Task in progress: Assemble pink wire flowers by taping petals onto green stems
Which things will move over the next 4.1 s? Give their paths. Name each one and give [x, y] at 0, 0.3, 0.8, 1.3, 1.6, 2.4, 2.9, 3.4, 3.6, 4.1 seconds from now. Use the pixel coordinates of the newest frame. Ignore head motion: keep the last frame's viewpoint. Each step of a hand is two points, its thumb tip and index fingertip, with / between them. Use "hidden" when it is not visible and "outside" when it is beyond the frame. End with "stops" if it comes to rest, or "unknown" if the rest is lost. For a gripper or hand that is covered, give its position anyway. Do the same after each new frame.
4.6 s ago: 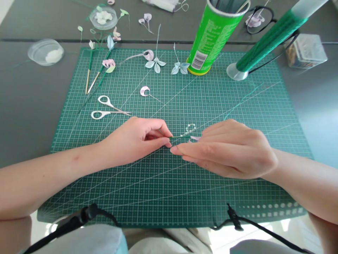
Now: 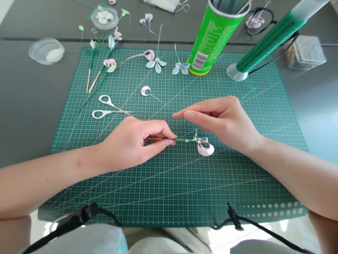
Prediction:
pink wire flower with green stem and beaded loop: [194, 140] [197, 136] [193, 119] [183, 103] [181, 98] [176, 96] [190, 148] [197, 149] [194, 132] [182, 102]
left hand: [172, 142]/[173, 146] [173, 138]/[171, 144] [170, 127]/[167, 130] [167, 120]/[167, 120] [167, 117]/[164, 118] [163, 115]/[162, 114] [172, 151]/[171, 152] [176, 153]/[172, 155] [174, 138]/[168, 140] [167, 117]/[161, 118]
right hand: [180, 114]/[173, 121] [179, 113]/[173, 120] [177, 128]/[180, 133] [179, 113]/[173, 121] [193, 95]/[192, 86] [184, 136]/[174, 133] [191, 137]/[176, 137] [181, 119]/[171, 122] [181, 114]/[174, 119] [178, 127]/[172, 131]

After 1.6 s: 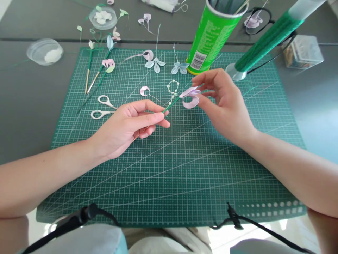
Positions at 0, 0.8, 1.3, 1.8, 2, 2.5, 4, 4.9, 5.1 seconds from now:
pink wire flower with green stem and beaded loop: [179, 97] [175, 96] [189, 147] [196, 149] [193, 132] [180, 101] [189, 147] [196, 140] [188, 112]
left hand: [166, 117]/[162, 118] [162, 115]/[161, 114] [171, 151]/[170, 152] [174, 153]/[171, 155] [173, 138]/[166, 140] [165, 117]/[159, 118] [170, 150]/[171, 156] [172, 142]/[169, 146] [165, 124]/[162, 127]
right hand: [192, 95]/[190, 86] [182, 135]/[173, 133] [189, 137]/[174, 137] [180, 118]/[170, 122] [180, 113]/[173, 118] [177, 127]/[171, 131] [187, 129]/[174, 127] [176, 117]/[170, 121] [174, 123]/[179, 133]

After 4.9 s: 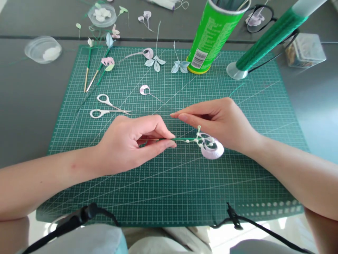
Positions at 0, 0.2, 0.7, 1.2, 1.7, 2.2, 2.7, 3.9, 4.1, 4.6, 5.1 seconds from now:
pink wire flower with green stem and beaded loop: [197, 140] [189, 112] [179, 96] [167, 85] [170, 87] [167, 85] [187, 138] [194, 151] [195, 153] [195, 147] [189, 111]
left hand: [172, 143]/[169, 146] [165, 124]/[162, 127] [163, 113]/[166, 113] [157, 104]/[157, 108] [158, 106]/[159, 111] [156, 104]/[157, 106] [169, 141]/[171, 147] [174, 152]/[171, 157] [174, 153]/[171, 159] [174, 151]/[171, 152] [169, 124]/[165, 120]
right hand: [177, 116]/[171, 121] [174, 123]/[179, 133] [177, 122]/[174, 130] [193, 89]/[194, 104] [183, 119]/[161, 100] [181, 124]/[180, 131] [192, 124]/[179, 124] [182, 113]/[172, 113] [182, 114]/[171, 115] [182, 111]/[173, 111] [177, 129]/[171, 133]

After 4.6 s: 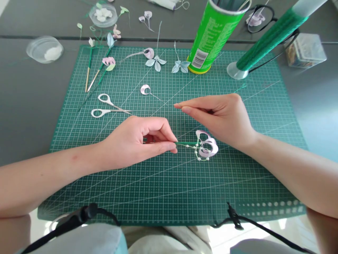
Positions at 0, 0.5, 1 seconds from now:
pink wire flower with green stem and beaded loop: [196, 145] [190, 109] [180, 104]
left hand: [175, 149]/[171, 150] [170, 121]/[166, 118] [166, 117]/[164, 116]
right hand: [182, 109]/[173, 109] [178, 128]/[171, 131] [182, 156]/[174, 160]

